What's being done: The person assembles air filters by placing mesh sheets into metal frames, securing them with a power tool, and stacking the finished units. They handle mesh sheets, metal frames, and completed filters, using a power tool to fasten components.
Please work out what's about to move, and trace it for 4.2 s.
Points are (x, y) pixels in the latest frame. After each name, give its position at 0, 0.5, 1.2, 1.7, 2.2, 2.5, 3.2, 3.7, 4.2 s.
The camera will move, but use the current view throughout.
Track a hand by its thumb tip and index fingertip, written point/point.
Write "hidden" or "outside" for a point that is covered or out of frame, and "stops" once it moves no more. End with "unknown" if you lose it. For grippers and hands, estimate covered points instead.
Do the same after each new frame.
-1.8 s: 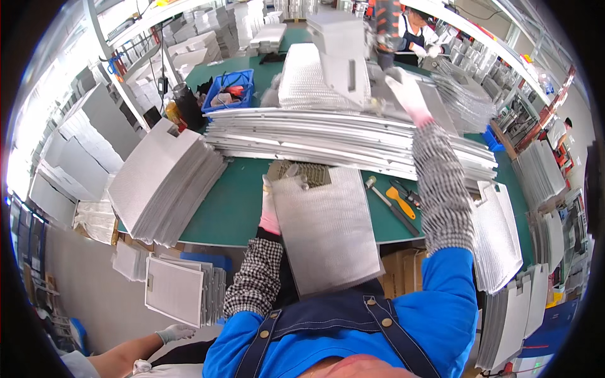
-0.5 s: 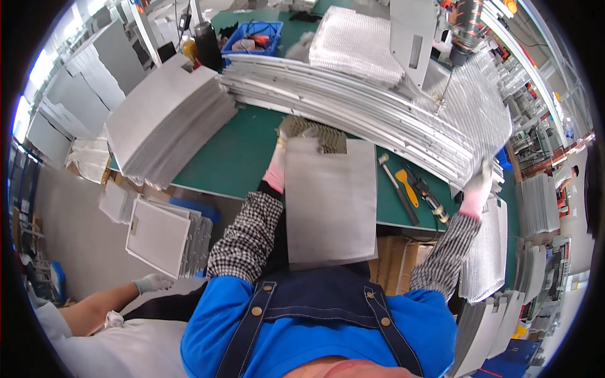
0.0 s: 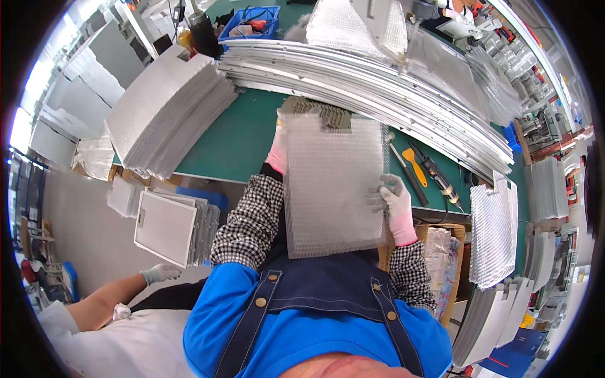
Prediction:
silver mesh sheet: hidden hidden (506, 92) (374, 179) (343, 192) (337, 185) hidden hidden hidden
silver mesh sheet: hidden hidden hidden hidden hidden hidden (558, 228) (340, 191) (336, 180)
right hand: (381, 187)/(384, 177) (383, 194)/(384, 184) (501, 110)/(508, 109) (406, 193)/(401, 185) (382, 203)/(377, 191) (382, 202)/(379, 192) (548, 256)/(555, 256) (383, 180)/(380, 170) (391, 173)/(408, 153)

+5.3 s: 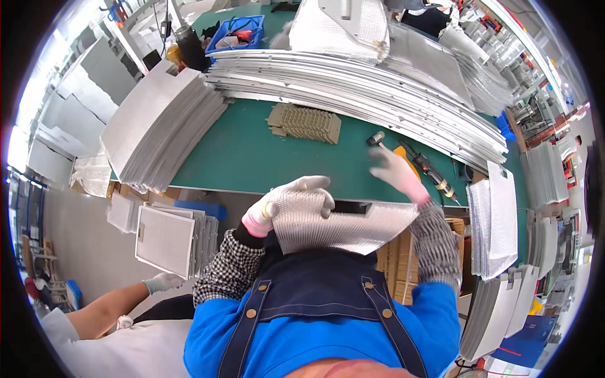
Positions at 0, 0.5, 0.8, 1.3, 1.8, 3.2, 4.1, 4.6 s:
stack of notched silver mesh sheets: (336, 227) (338, 218) (334, 208) (333, 211) (335, 211) (336, 208) (334, 202) (337, 211)
olive plastic handle plate: hidden (357, 140) (354, 135) (341, 158) (344, 152) (340, 151) (339, 159) (349, 170)
left hand: (269, 206)/(328, 175) (287, 187)/(327, 160) (295, 153)/(317, 141) (287, 163)/(313, 148) (325, 170)/(317, 156) (326, 173)/(310, 159) (317, 151)/(321, 146) (334, 182)/(343, 162)
right hand: (369, 183)/(366, 160) (368, 141)/(368, 135) (366, 141)/(360, 134) (355, 156)/(348, 152) (360, 151)/(354, 151) (357, 146)/(347, 146) (367, 162)/(362, 151) (369, 170)/(367, 164)

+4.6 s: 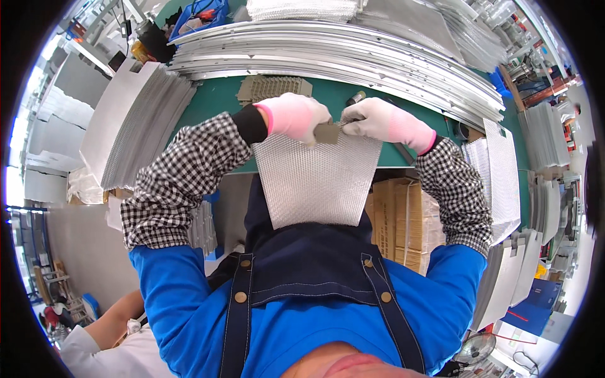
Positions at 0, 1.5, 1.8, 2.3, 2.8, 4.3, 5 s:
stack of notched silver mesh sheets: (317, 180) (317, 175) (312, 175) (313, 178) (313, 181) (298, 173) (288, 168)
olive plastic handle plate: (326, 133) (332, 134) (326, 134) (322, 142) (316, 152) (282, 144) (265, 134)
aluminium frame strip: hidden (319, 51) (271, 116) (285, 131) (279, 140) (291, 129) (281, 113)
left hand: (310, 148)/(319, 126) (273, 122)/(284, 120) (276, 131)/(276, 125) (277, 140)/(275, 130) (285, 148)/(276, 145) (253, 147)/(239, 141) (239, 134)/(236, 131)
right hand: (347, 131)/(345, 125) (440, 122)/(440, 111) (306, 119)/(304, 107) (322, 138)/(318, 129) (303, 149)/(296, 135) (347, 134)/(346, 123) (336, 178)/(337, 167)

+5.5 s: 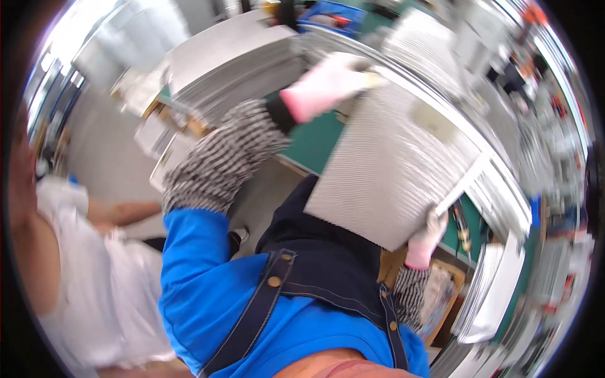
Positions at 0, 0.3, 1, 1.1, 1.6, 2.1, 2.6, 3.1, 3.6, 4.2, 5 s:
stack of notched silver mesh sheets: (392, 161) (424, 168) (447, 151) (441, 152) (455, 156) (479, 163) (480, 158) (360, 220) (353, 211) (352, 218) (359, 215)
olive plastic handle plate: (434, 121) (480, 130) (502, 105) (497, 108) (509, 126) (539, 148) (459, 165) (373, 181) (311, 192) (307, 196) hidden
aluminium frame strip: (440, 104) (488, 118) (507, 88) (504, 91) (520, 116) (550, 137) (556, 163) (417, 181) (340, 127) (340, 133) (341, 124)
left hand: (386, 84)/(381, 80) (406, 118)/(400, 117) (390, 121)/(390, 118) (390, 121)/(391, 118) (385, 134)/(386, 132) (396, 145)/(392, 133) (411, 216)/(406, 203) (414, 165)/(413, 152) (398, 180)/(395, 169) (401, 190)/(397, 184) (427, 227)/(423, 215)
right hand: (435, 208)/(433, 200) (456, 221)/(459, 211) (463, 204)/(483, 195) (469, 205)/(481, 194) (473, 215)/(483, 201) (483, 226)/(496, 213) (532, 205)/(534, 195) (415, 192)/(412, 185) (412, 190)/(410, 184) (424, 211)/(426, 210) (443, 239)/(437, 236)

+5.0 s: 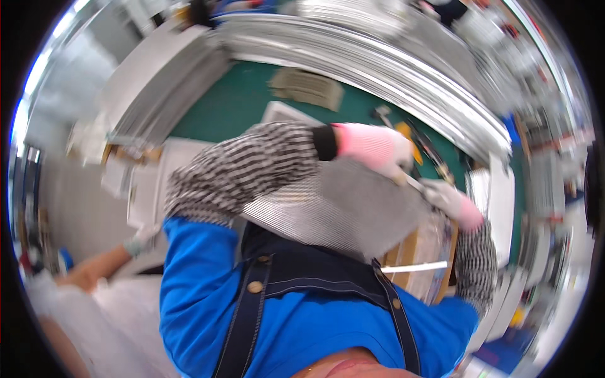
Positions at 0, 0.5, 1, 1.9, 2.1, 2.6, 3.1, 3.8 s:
stack of notched silver mesh sheets: (326, 194) (342, 198) (315, 193) (360, 115) (345, 154) (309, 163) (329, 166) (347, 174)
olive plastic handle plate: hidden hidden hidden (338, 158) (342, 217) (325, 220) (328, 222) (329, 223)
aluminium frame strip: (274, 107) (278, 109) (229, 141) (344, 167) (342, 225) (328, 227) stops
left hand: (401, 185)/(393, 173) (395, 182)/(392, 174) (375, 159)/(365, 145) (284, 73)/(291, 81) (277, 110)/(285, 120) (327, 85)/(328, 67) (308, 114)/(306, 101) (337, 124)/(329, 116)
right hand: (423, 192)/(415, 188) (418, 195)/(413, 196) (404, 250)/(401, 240) (440, 122)/(436, 115) (419, 116)/(416, 104) (338, 90)/(336, 86) (380, 124)/(379, 114) (365, 132)/(361, 125)

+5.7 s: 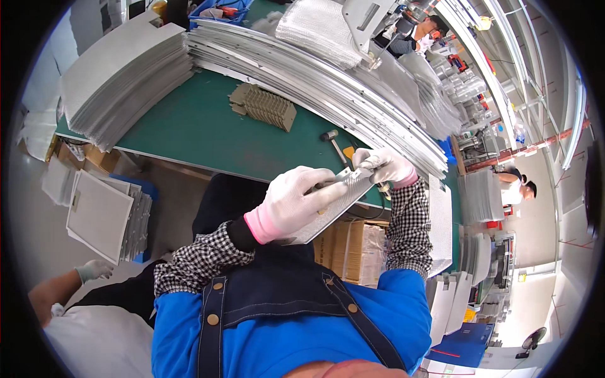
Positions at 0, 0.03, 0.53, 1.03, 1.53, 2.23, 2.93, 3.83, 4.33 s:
stack of notched silver mesh sheets: (326, 210) (326, 210) (328, 216) (330, 209) (293, 201) (292, 202) (292, 203) (302, 211) (303, 207)
aluminium frame strip: (326, 225) (326, 225) (327, 231) (310, 246) (274, 255) (269, 256) (270, 257) (312, 264) (315, 259)
left hand: (329, 194)/(342, 182) (327, 195)/(341, 184) (324, 203)/(354, 191) (314, 198)/(342, 184) (268, 176)/(282, 162) (278, 157)/(286, 153) (276, 151)/(281, 146) (292, 152)/(287, 133) (297, 154)/(300, 142)
right hand: (379, 187)/(361, 170) (378, 186)/(359, 170) (378, 195)/(363, 177) (375, 185)/(353, 169) (332, 157)/(308, 144) (331, 154)/(306, 138) (330, 152)/(307, 136) (335, 157)/(329, 146) (334, 158)/(324, 153)

